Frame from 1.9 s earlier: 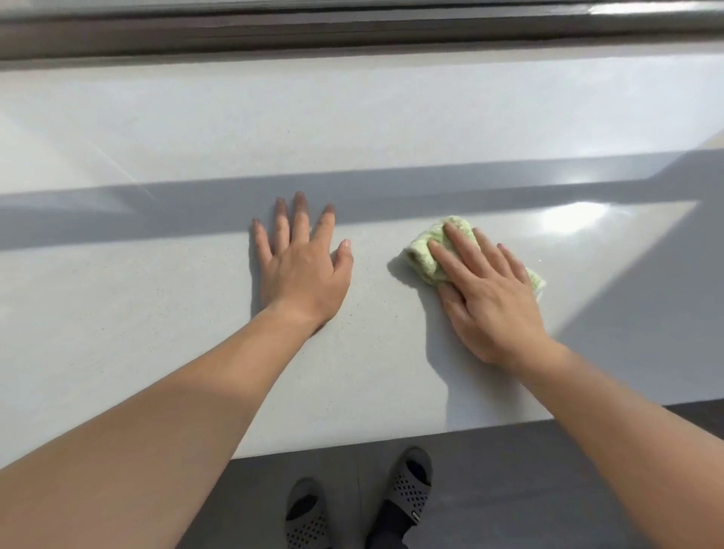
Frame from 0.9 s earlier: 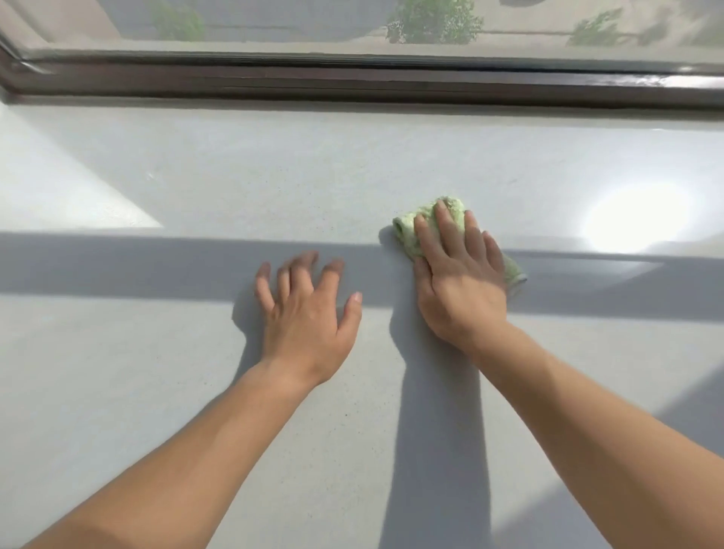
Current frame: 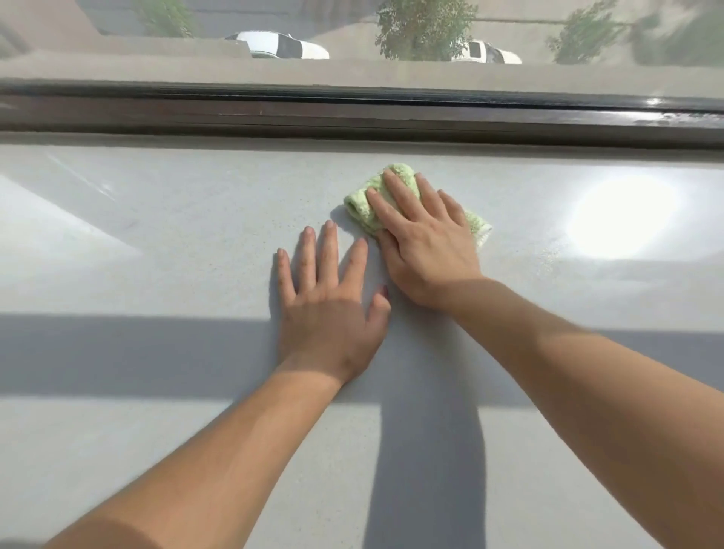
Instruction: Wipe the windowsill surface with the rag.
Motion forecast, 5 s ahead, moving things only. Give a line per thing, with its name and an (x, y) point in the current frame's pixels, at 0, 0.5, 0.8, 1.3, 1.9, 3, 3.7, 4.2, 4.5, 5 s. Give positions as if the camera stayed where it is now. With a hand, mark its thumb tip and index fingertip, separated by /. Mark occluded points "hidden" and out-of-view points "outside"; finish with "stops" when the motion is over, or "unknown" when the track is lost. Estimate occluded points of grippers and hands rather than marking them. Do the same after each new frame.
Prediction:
light green rag: (407, 207) (547, 186) (561, 184) (577, 224) (550, 334) (595, 473) outside outside (648, 507) (640, 372)
left hand: (376, 287)/(356, 238) (367, 284)/(349, 231) (424, 328)/(408, 275) (450, 351)/(425, 290) (458, 356)/(432, 296) (457, 526)/(424, 441) (456, 531)/(434, 451) (542, 526)/(527, 456) (532, 465)/(511, 401) (524, 459)/(500, 397)
right hand: (380, 229)/(374, 195) (517, 189)/(526, 151) (537, 191)/(536, 158) (546, 236)/(547, 197) (535, 368)/(513, 319) (557, 498)/(555, 437) outside/(574, 529) outside/(648, 497) (624, 544)/(602, 480) (611, 389)/(608, 344)

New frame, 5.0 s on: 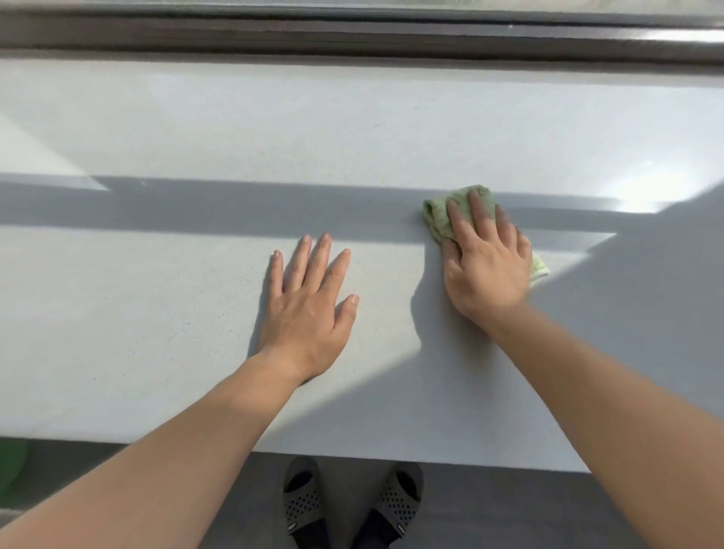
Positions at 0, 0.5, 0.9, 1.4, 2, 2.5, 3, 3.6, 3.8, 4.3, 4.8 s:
light green rag: (475, 229) (486, 180) (474, 130) (438, 91) (503, 82) (538, 100) (541, 143) (540, 234) (599, 204) (608, 271) (596, 358)
left hand: (350, 292)/(340, 246) (360, 227)/(348, 185) (362, 202)/(352, 170) (381, 145)/(373, 110) (390, 137)/(382, 100) (410, 142)/(397, 104) (408, 139)/(403, 122) (479, 252)/(457, 218) (482, 256)/(460, 218) (482, 255)/(456, 221) (483, 347)/(460, 295)
right hand: (448, 245)/(452, 208) (459, 188)/(464, 156) (453, 142)/(456, 112) (417, 103)/(418, 78) (488, 96)/(485, 69) (511, 108)/(517, 78) (518, 162)/(521, 126) (523, 262)/(509, 231) (572, 223)/(571, 183) (579, 288)/(577, 245) (562, 381)/(563, 329)

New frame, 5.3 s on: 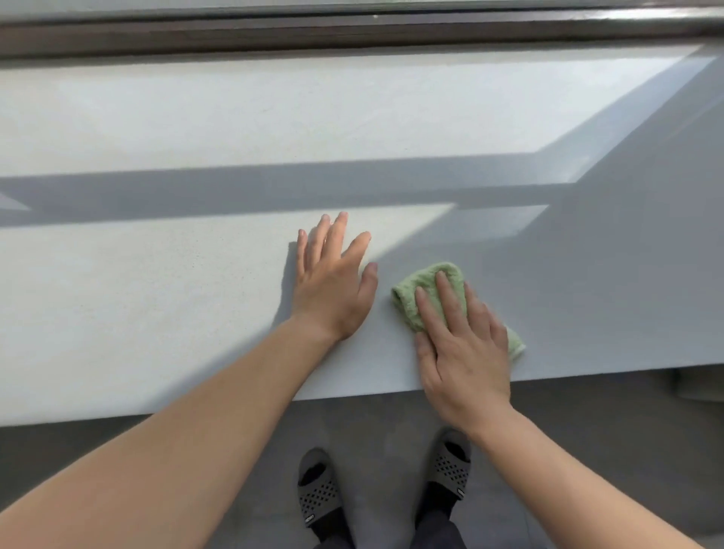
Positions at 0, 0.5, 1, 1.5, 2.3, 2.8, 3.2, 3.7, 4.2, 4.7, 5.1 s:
light green rag: (447, 308) (460, 258) (459, 188) (470, 114) (482, 74) (503, 106) (521, 151) (562, 174) (599, 251) (655, 288) (661, 228)
left hand: (368, 263)/(363, 234) (385, 253)/(365, 219) (405, 221)/(384, 186) (404, 140)/(387, 119) (403, 131)/(386, 104) (402, 133)/(383, 107) (468, 195)/(449, 180) (479, 213)/(451, 189) (496, 233)/(472, 212) (519, 270)/(490, 238) (534, 229)/(514, 196)
right hand: (424, 333)/(424, 289) (449, 293)/(431, 258) (454, 213)/(433, 187) (461, 132)/(444, 110) (468, 85)/(465, 61) (499, 124)/(483, 104) (519, 174)/(497, 149) (552, 200)/(536, 170) (583, 278)/(570, 241) (631, 310)/(626, 266) (639, 239)/(638, 203)

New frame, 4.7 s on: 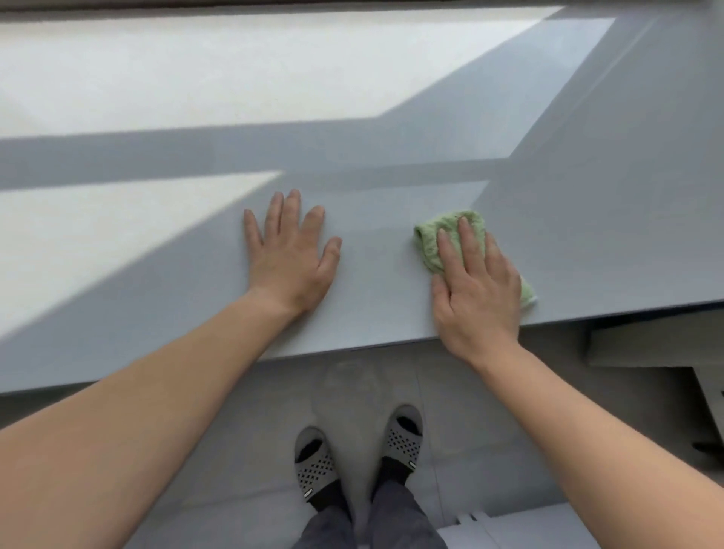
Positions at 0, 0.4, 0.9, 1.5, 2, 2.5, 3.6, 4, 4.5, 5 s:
light green rag: (465, 254) (485, 192) (435, 147) (413, 91) (420, 24) (462, 15) (479, 93) (491, 124) (533, 176) (547, 243)
left hand: (332, 239)/(315, 208) (357, 197)/(342, 163) (361, 196)/(345, 165) (351, 115)/(337, 86) (362, 89)/(352, 61) (361, 88)/(351, 62) (405, 138)/(388, 121) (419, 167)/(398, 138) (425, 165)/(410, 159) (483, 239)/(459, 219)
right hand: (441, 276)/(444, 233) (463, 205)/(467, 168) (416, 170)/(408, 135) (407, 110)/(390, 87) (406, 39)/(402, 16) (449, 23)/(448, 1) (471, 112)/(455, 87) (485, 148)/(467, 120) (521, 200)/(507, 168) (527, 263)/(523, 224)

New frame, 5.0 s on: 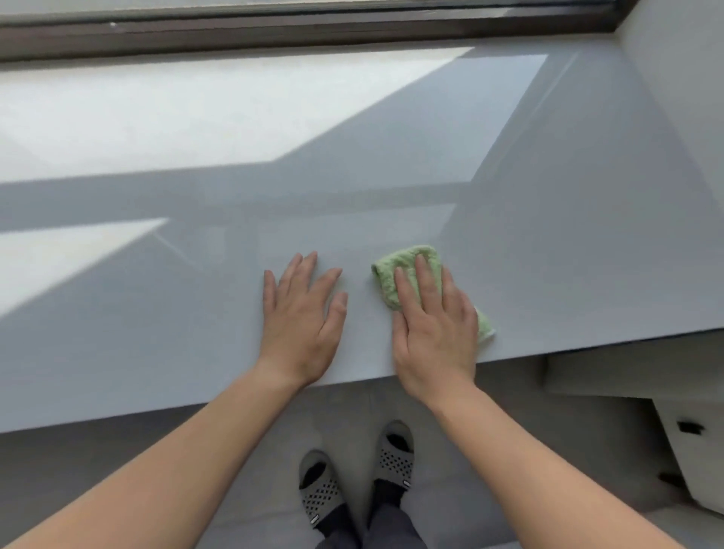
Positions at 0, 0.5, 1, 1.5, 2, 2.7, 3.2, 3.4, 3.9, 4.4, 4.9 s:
light green rag: (423, 290) (449, 280) (436, 217) (436, 174) (446, 88) (396, 67) (455, 72) (489, 63) (498, 90) (504, 121) (497, 182)
left hand: (339, 293)/(337, 266) (366, 249)/(355, 215) (373, 243)/(349, 207) (372, 214)/(351, 200) (363, 134)/(348, 107) (361, 131)/(345, 107) (360, 127)/(343, 105) (398, 143)/(375, 121) (440, 195)/(414, 165) (449, 180)/(414, 156) (443, 176)/(422, 168)
right hand: (402, 311)/(403, 270) (431, 308)/(427, 266) (426, 249)/(409, 218) (436, 200)/(412, 176) (436, 102)/(426, 81) (381, 83)/(374, 61) (443, 91)/(436, 64) (475, 71)/(473, 48) (482, 101)/(476, 76) (487, 137)/(482, 106) (485, 208)/(475, 171)

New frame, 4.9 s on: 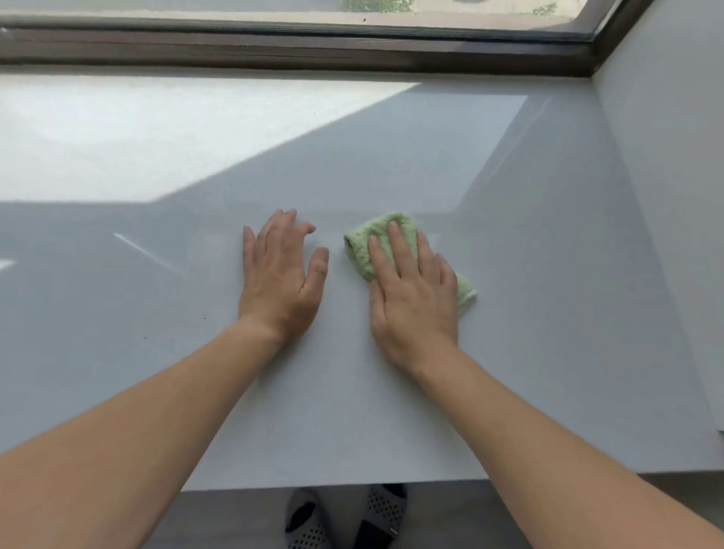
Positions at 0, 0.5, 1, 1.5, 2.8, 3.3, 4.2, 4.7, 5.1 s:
light green rag: (399, 256) (379, 356) (415, 406) (516, 363) (486, 150) (479, 94) (555, 155) (550, 252) (651, 362)
left hand: (319, 249)/(312, 229) (307, 345)/(307, 295) (335, 370)/(333, 318) (410, 339)/(393, 285) (421, 190)/(410, 155) (432, 178)/(418, 151) (446, 176)/(430, 147) (482, 283)/(468, 258) (498, 312)/(474, 272)
right hand: (380, 285)/(376, 238) (363, 397)/(351, 344) (403, 448)/(389, 394) (506, 400)/(487, 347) (473, 170)/(459, 141) (465, 109)/(457, 84) (532, 164)/(539, 134) (529, 276)/(529, 237) (629, 382)/(626, 334)

